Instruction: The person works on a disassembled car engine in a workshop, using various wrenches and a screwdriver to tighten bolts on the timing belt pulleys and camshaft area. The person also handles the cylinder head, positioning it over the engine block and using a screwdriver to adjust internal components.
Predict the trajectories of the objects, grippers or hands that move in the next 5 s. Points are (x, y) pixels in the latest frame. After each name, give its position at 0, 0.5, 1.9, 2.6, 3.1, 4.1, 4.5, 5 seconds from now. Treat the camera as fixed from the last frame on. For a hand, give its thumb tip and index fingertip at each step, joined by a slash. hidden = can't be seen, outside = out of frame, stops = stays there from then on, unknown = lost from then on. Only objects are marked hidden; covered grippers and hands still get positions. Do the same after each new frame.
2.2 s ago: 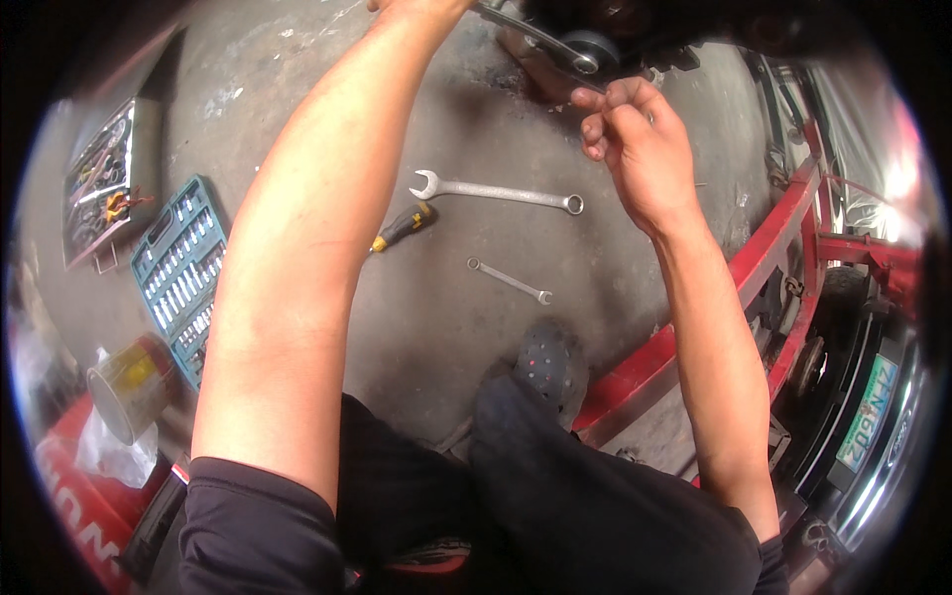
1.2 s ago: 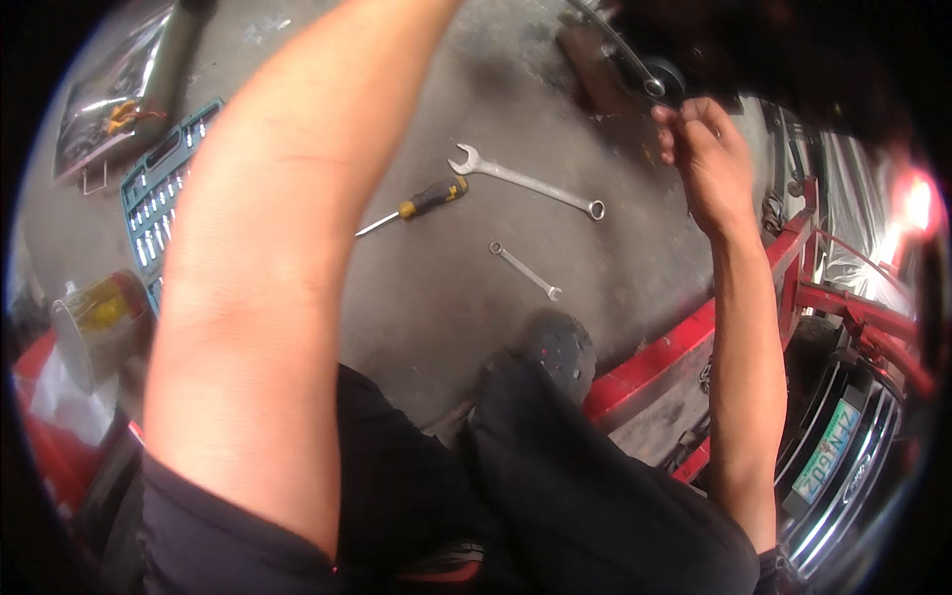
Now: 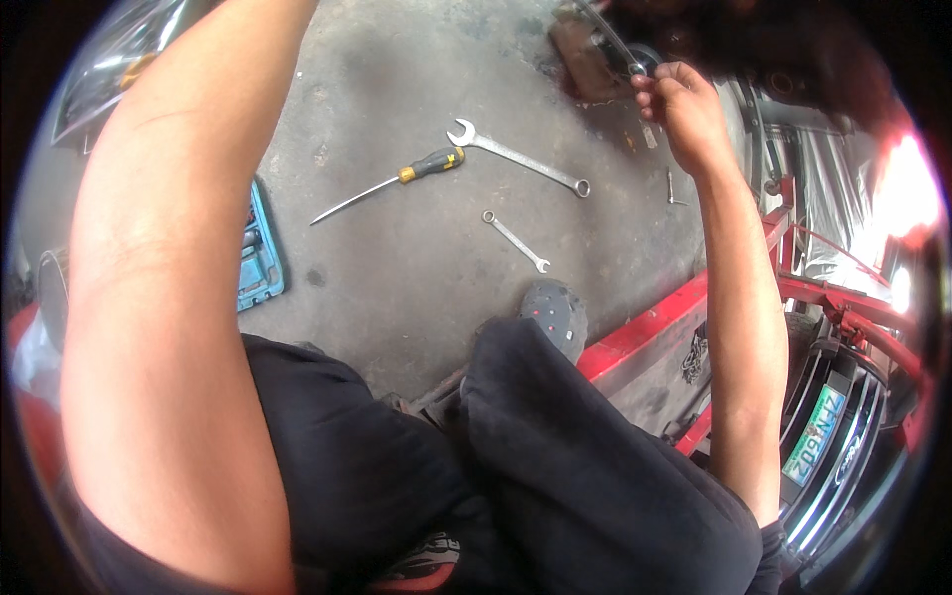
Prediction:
left hand: outside outside outside outside outside/(320, 7) (611, 562)/(353, 516) (738, 52)/outside outside
right hand: (659, 77)/(648, 73) (660, 80)/(651, 72) (656, 95)/(652, 84) (657, 104)/(654, 93) (513, 254)/(515, 227) (787, 346)/(780, 322) (792, 324)/(779, 305) (781, 394)/(760, 348)

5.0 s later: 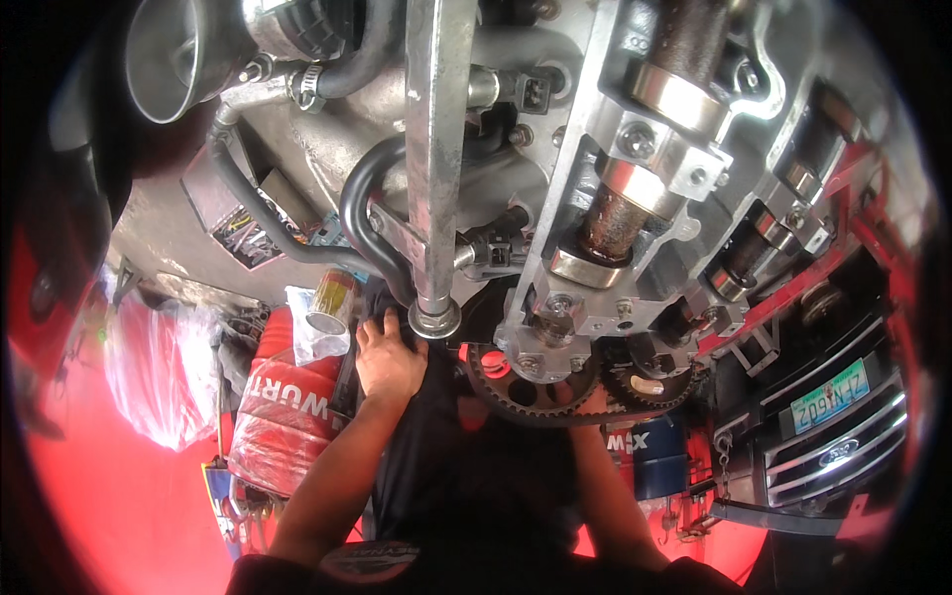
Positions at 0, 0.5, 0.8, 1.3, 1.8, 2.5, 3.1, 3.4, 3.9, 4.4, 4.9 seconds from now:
left hand: (416, 346)/(387, 315) (414, 347)/(392, 319) (415, 345)/(396, 321) (379, 354)/(363, 324) (406, 364)/(399, 333) (427, 354)/(416, 329) (457, 327)/(439, 310) (455, 321)/(438, 308) (379, 306)/(368, 297) (491, 420)/(494, 389) (586, 366)/(532, 373)
right hand: (559, 380)/(571, 358) (567, 376)/(583, 356) (567, 374)/(584, 357) (580, 361)/(599, 349) (645, 368)/(646, 355) (641, 409)/(661, 376) (631, 329)/(602, 305) (627, 319)/(589, 298) (645, 325)/(625, 303) (725, 322)/(723, 309) (861, 271)/(862, 247)

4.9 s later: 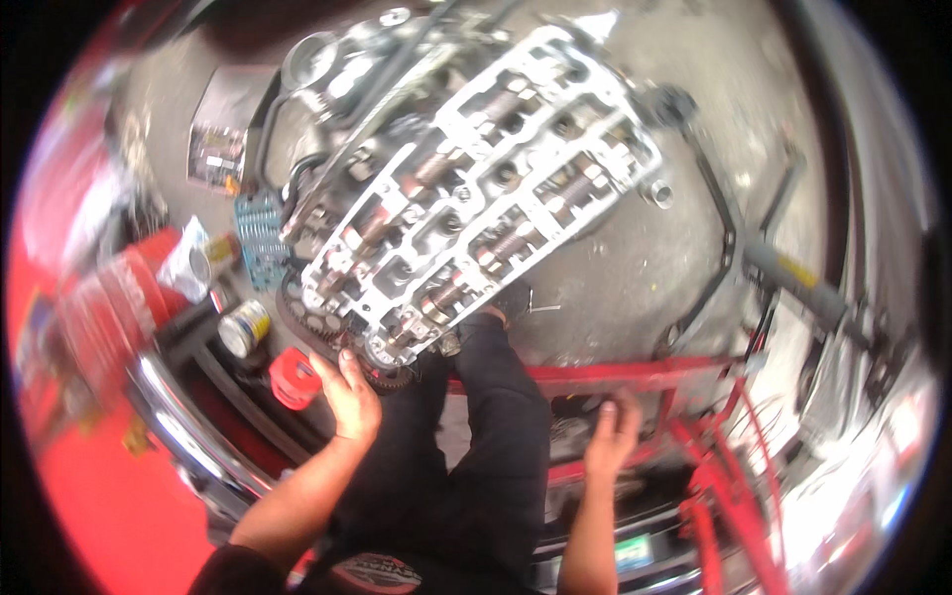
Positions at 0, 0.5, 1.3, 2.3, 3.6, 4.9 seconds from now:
left hand: (342, 352)/(309, 345) (373, 433)/(379, 426) (551, 386)/(536, 387) (597, 281)/(575, 282) (432, 365)/(416, 373) (394, 367)/(375, 365)
right hand: (607, 407)/(617, 392) (586, 106)/(577, 70) (612, 79)/(596, 43) (610, 49)/(587, 12) (631, 79)/(607, 47) (619, 50)/(596, 32)

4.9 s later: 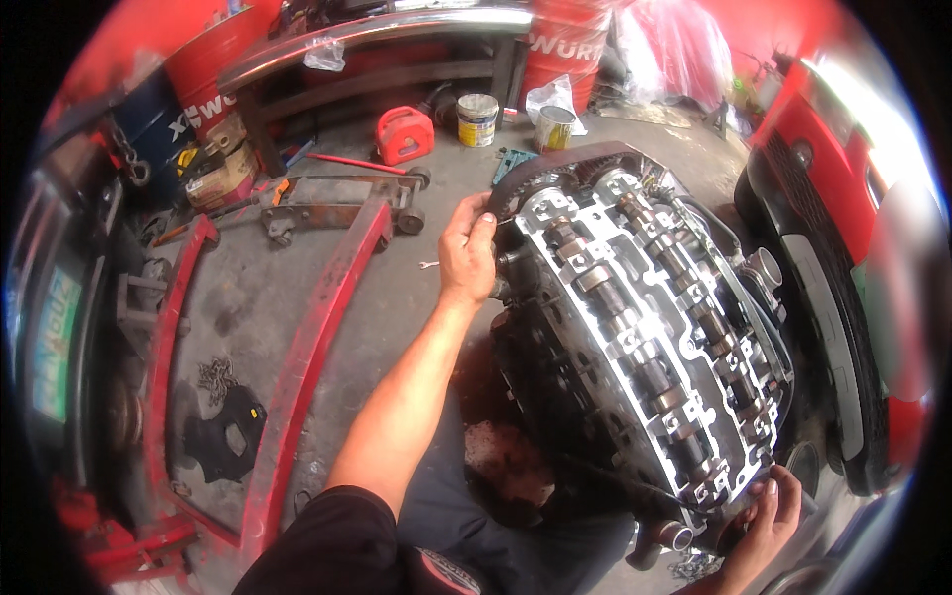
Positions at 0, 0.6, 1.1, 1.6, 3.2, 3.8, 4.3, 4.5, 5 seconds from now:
left hand: (488, 216)/(497, 199) (470, 208)/(474, 192) (456, 208)/(467, 195) (444, 199)/(455, 187) (565, 183)/(577, 144) (583, 219)/(583, 175) (521, 180)/(512, 179) (550, 175)/(546, 175) (615, 148)/(608, 159)
right hand: (771, 485)/(774, 470) (769, 494)/(775, 475) (758, 506)/(765, 486) (748, 506)/(754, 481) (739, 504)/(745, 481) (755, 334)/(759, 314) (704, 230)/(696, 248) (695, 221)/(692, 241) (689, 221)/(686, 233)

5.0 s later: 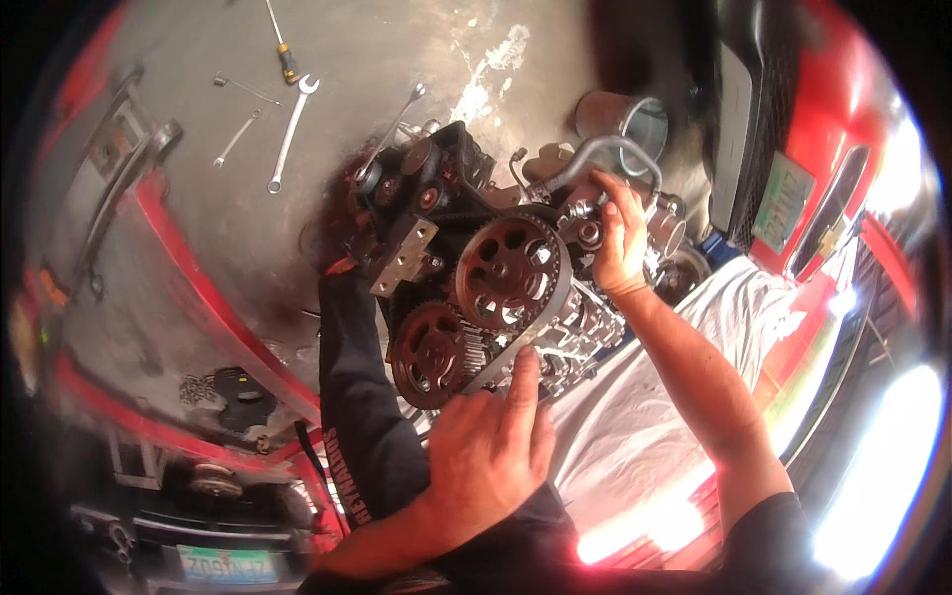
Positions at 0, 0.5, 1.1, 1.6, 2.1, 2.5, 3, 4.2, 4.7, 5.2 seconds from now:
yellow and black screwdriver: (280, 42) (280, 42) (280, 42) (280, 42) (280, 42) (280, 42) (280, 42) (280, 42) (248, 61) (501, 351)
left hand: (541, 416)/(527, 351) (512, 398)/(536, 331) (504, 380)/(525, 327) (506, 385)/(536, 329) (468, 389)/(504, 329) (458, 386)/(507, 322) (458, 396)/(509, 319) (287, 157)/(287, 123) (249, 101)/(243, 86) (243, 339)/(352, 292)

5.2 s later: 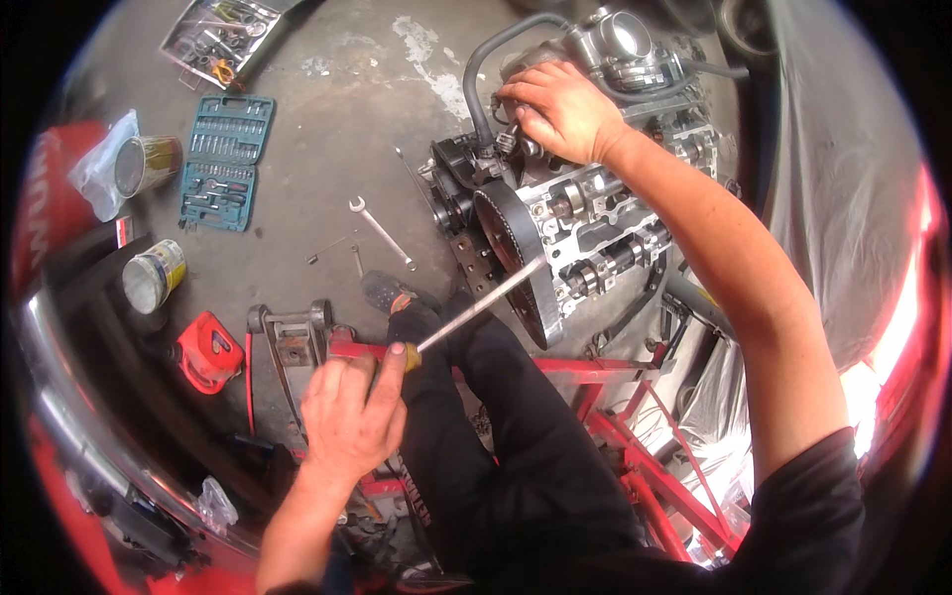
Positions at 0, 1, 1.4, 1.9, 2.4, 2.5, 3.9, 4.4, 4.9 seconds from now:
yellow and black screwdriver: (431, 341) (269, 351) (404, 339) (499, 318) (484, 315) (479, 312) (475, 330) (281, 350) (271, 337)
left hand: (382, 392)/(395, 346) (400, 373)/(395, 341) (490, 424)/(488, 380) (538, 416)/(533, 378) (528, 419)/(510, 384) (523, 413)/(506, 379) (513, 415)/(474, 369) (384, 384)/(388, 345) (372, 367)/(377, 330)
right hand: (524, 113)/(511, 93) (586, 248)/(587, 239) (588, 232)/(571, 232) (595, 220)/(576, 228) (577, 216)/(555, 222) (582, 217)/(563, 226) (585, 219)/(568, 223) (578, 246)/(587, 230) (557, 257)/(578, 237)

